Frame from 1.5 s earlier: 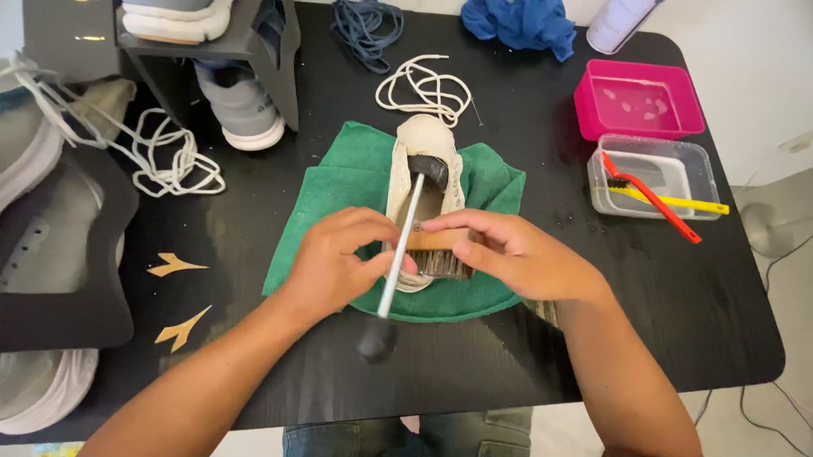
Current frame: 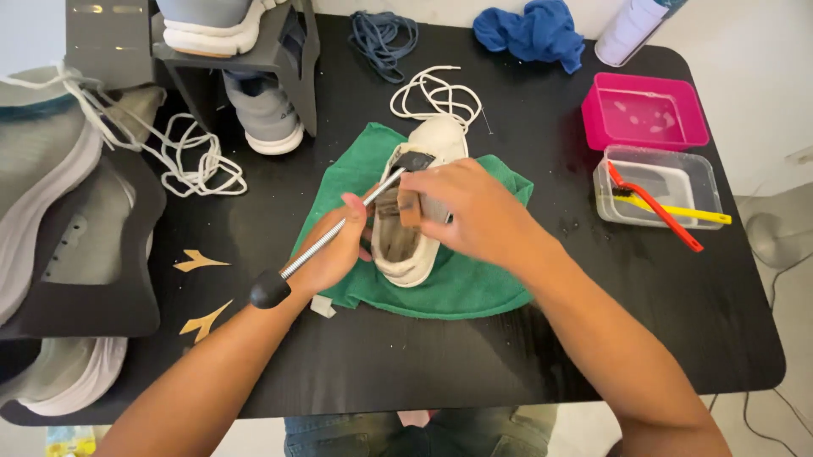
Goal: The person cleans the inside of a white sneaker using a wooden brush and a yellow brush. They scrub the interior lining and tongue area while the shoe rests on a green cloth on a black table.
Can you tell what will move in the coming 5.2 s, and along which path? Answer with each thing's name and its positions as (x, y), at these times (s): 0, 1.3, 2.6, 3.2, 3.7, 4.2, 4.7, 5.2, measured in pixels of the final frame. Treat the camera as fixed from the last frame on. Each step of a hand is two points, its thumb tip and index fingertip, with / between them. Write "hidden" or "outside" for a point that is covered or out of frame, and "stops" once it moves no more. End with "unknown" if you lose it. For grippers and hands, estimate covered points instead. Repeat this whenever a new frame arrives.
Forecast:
white sneaker with shoe tree: (420, 199) (418, 203) (437, 233) stops
wooden bristle brush: (404, 213) (404, 217) (379, 245) (381, 224) (377, 220) (371, 230) (367, 231) (401, 259)
green cloth: (413, 228) (410, 232) (400, 247) (408, 246) stops
left hand: (350, 184)/(389, 193) (372, 217)/(388, 241) (402, 296)/(410, 219) (406, 294)/(408, 234) (412, 287)/(410, 230) (409, 287)/(407, 232) (405, 288)/(405, 231) (400, 299)/(408, 225)
right hand: (420, 217)/(400, 186) (411, 224)/(413, 183) (381, 264)/(374, 222) (382, 241)/(387, 203) (373, 242)/(380, 197) (375, 256)/(373, 207) (368, 261)/(372, 212) (425, 263)/(388, 246)

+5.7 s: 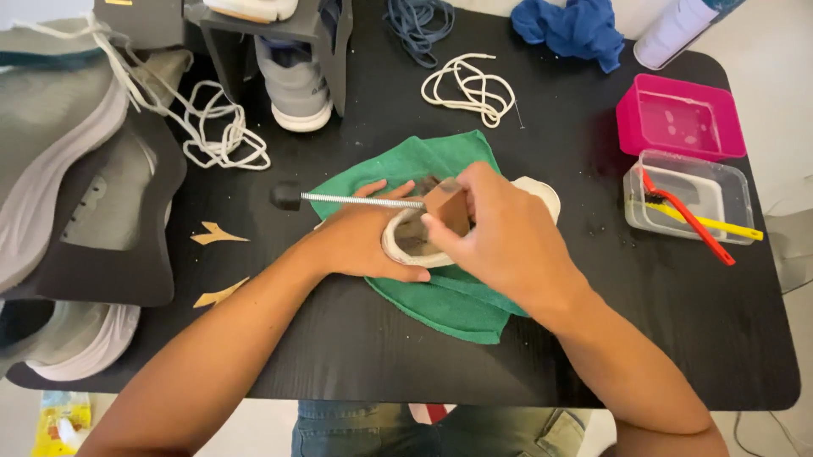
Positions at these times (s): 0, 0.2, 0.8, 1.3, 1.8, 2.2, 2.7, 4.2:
wooden bristle brush: (442, 207) (420, 217) (422, 243) (416, 228) (426, 258) (415, 211) (454, 231) (425, 201)
green cloth: (438, 236) (438, 236) (438, 236) (438, 236) (438, 236) (438, 236) (442, 236) (454, 244)
left hand: (432, 287)/(432, 222) (433, 287)/(435, 222) (430, 292)/(435, 232) (430, 288)/(434, 222) (426, 297)/(438, 217) (426, 282)/(429, 225) (417, 277)/(419, 202) (426, 248)/(427, 187)
right hand: (430, 223)/(460, 187) (413, 244)/(435, 207) (436, 258)/(412, 222) (410, 254)/(437, 213) (442, 267)/(410, 238) (409, 232)/(435, 194) (469, 250)/(440, 208) (422, 226)/(431, 185)

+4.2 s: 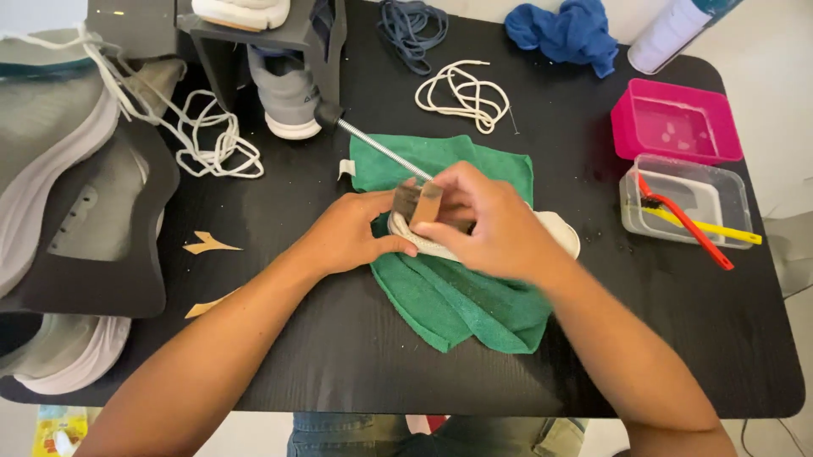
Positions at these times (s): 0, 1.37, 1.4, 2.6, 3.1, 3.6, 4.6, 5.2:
wooden bristle brush: (420, 204) (436, 229) (436, 229) (443, 218) (421, 209) (435, 210) (438, 228) (434, 227)
right hand: (417, 229)/(426, 188) (445, 252)/(446, 217) (443, 257)/(443, 220) (435, 241)/(433, 198) (428, 234)/(421, 194) (435, 230)/(431, 193) (429, 249)/(429, 220) (431, 248)/(429, 216)

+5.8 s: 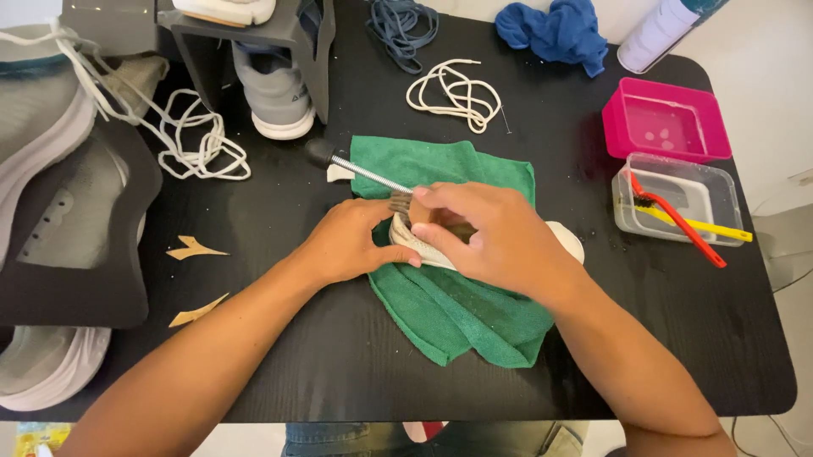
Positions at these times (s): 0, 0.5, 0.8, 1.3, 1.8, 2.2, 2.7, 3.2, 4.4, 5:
white sneaker with shoe tree: (484, 241) (482, 249) (485, 245) (486, 252) (489, 245) (489, 254) (489, 249) (490, 249) (468, 249) (446, 279)
wooden bristle brush: (417, 211) (433, 204) (435, 226) (431, 221) (443, 223) (442, 235) (438, 212) (428, 218) (434, 194) (428, 203)
green cloth: (453, 254) (453, 254) (453, 254) (453, 254) (453, 254) (453, 254) (453, 254) (453, 254) (433, 247) (429, 262)
left hand: (423, 260)/(413, 198) (433, 263)/(410, 195) (432, 265)/(417, 195) (431, 267)/(414, 199) (430, 266)/(418, 194) (432, 272)/(424, 199) (425, 269)/(413, 198) (428, 270)/(414, 205) (457, 290)/(384, 174) (395, 260)/(387, 164)
right hand: (421, 232)/(423, 208) (439, 209)/(444, 179) (438, 239)/(425, 206) (432, 240)/(427, 198) (440, 248)/(451, 209) (451, 255)/(426, 220) (430, 236)/(449, 195) (428, 247)/(430, 197) (438, 213)/(435, 165) (431, 221)/(433, 169)

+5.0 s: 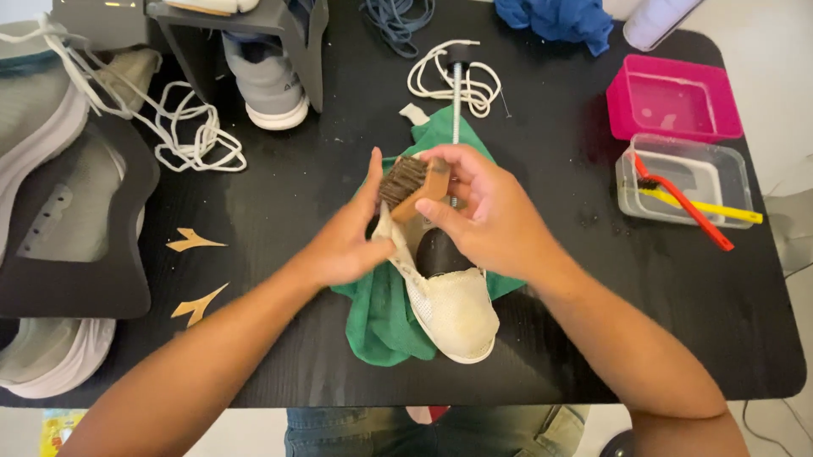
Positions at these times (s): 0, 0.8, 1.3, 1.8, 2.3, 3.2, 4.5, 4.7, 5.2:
wooden bristle brush: (414, 188) (405, 219) (414, 236) (392, 250) (411, 256) (413, 251) (403, 204) (425, 161) (409, 197)
left hand: (386, 247)/(376, 150) (385, 259)/(360, 273) (380, 270)/(379, 269) (383, 259)/(389, 261) (385, 265)/(380, 268) (378, 267)/(365, 268) (370, 266)/(359, 265) (375, 270)/(368, 273) (359, 162)/(398, 164)
right hand: (417, 206)/(419, 153) (418, 234)/(396, 189) (407, 220)/(408, 183) (393, 332)/(402, 216) (416, 313)/(390, 236) (416, 315)/(397, 243) (401, 263)/(397, 186) (405, 214)/(430, 141) (406, 256)/(393, 186)

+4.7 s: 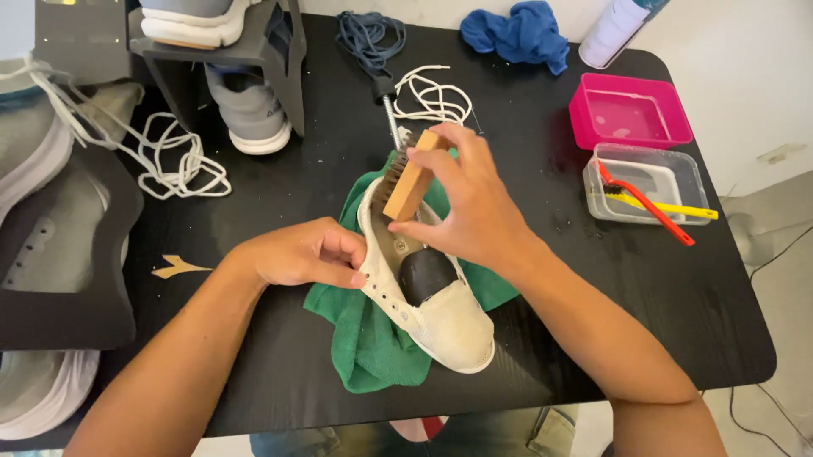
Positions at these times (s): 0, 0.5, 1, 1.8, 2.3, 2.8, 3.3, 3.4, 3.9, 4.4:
white sneaker with shoe tree: (423, 274) (425, 273) (420, 272) (411, 273) (405, 274) (385, 278) (379, 277) (384, 280) (404, 278) (389, 281)
wooden bristle brush: (409, 176) (396, 212) (393, 197) (701, 160) (653, 172) (639, 178) stops
yellow brush: (661, 207) (661, 207) (661, 207) (661, 207) (661, 207) (664, 202) (690, 189) (700, 188) (686, 161) (686, 174)
left hand: (366, 284)/(359, 288) (346, 180)/(383, 181) (344, 174)/(389, 176) (337, 207)/(366, 193) (343, 197)/(367, 195) (314, 198)/(335, 198) (302, 203)/(325, 204) (312, 199)/(333, 201) (340, 201)/(360, 191) (367, 269)/(365, 191)
right hand: (392, 228)/(412, 158) (396, 268)/(380, 201) (392, 222)/(387, 205) (657, 164)/(728, 137) (667, 176)/(696, 176) (683, 211)/(664, 197) (716, 200)/(696, 190) (717, 194)/(709, 189) (699, 167)/(696, 165) (682, 209)/(660, 199)

